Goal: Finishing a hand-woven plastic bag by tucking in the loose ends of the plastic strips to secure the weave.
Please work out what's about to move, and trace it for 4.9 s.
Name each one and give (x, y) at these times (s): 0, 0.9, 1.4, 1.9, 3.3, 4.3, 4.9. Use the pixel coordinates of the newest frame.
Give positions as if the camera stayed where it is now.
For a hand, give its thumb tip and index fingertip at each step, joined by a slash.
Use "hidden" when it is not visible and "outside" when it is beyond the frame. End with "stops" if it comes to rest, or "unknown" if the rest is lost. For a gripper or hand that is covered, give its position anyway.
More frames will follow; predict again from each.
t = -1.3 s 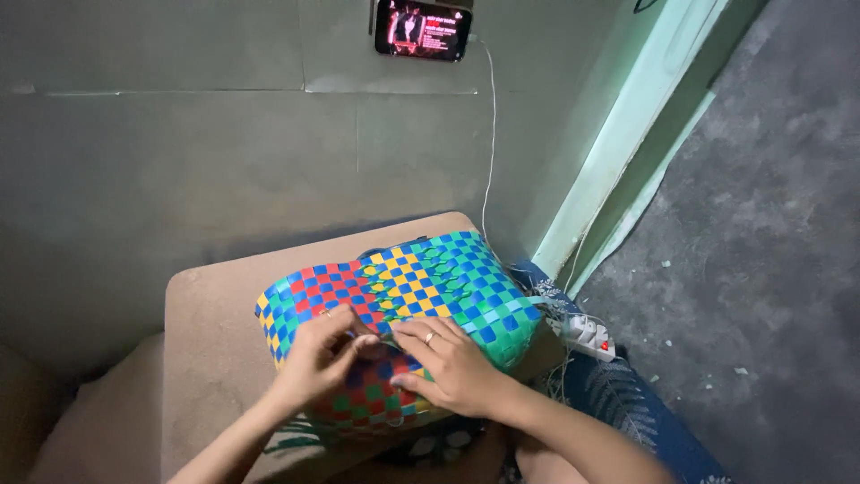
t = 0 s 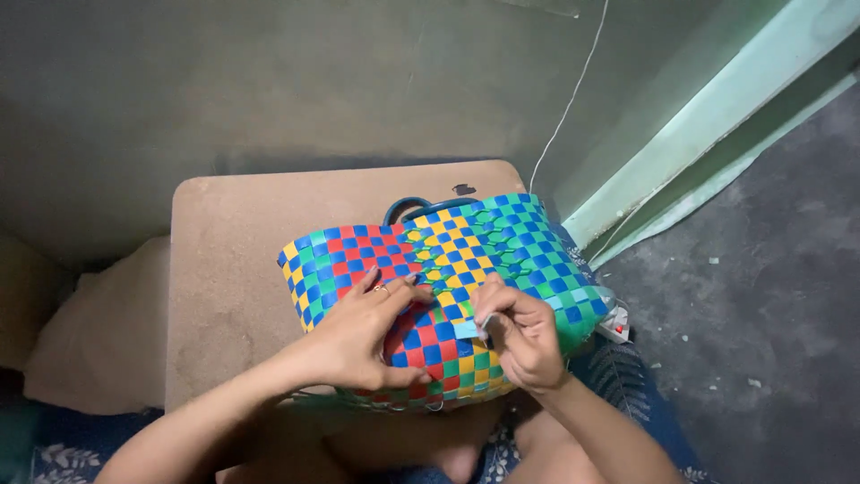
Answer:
multicolored woven plastic bag: (441, 296) (437, 299) (441, 300) (439, 303) (440, 303) (444, 303) (446, 312)
light blue plastic strip: (527, 312) (523, 315) (518, 318) (534, 316) (516, 321) (518, 323) (529, 329)
left hand: (426, 385)/(433, 301) (426, 386)/(424, 319) (428, 387)/(423, 321) (424, 388)/(421, 325) (426, 390)/(417, 327) (428, 386)/(417, 324) (408, 357)/(409, 352)
right hand: (483, 314)/(478, 327) (456, 324)/(460, 340) (449, 348)/(436, 357) (468, 315)/(467, 337) (431, 316)/(430, 331) (427, 331)/(440, 343) (441, 328)/(449, 337)

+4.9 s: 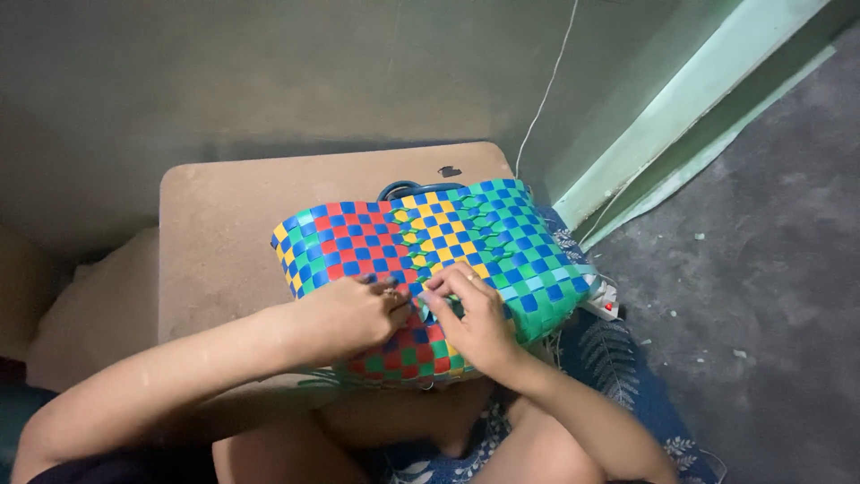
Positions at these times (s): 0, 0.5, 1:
right hand: (425, 294)/(434, 302) (445, 289)/(436, 290) (446, 301)/(442, 296)

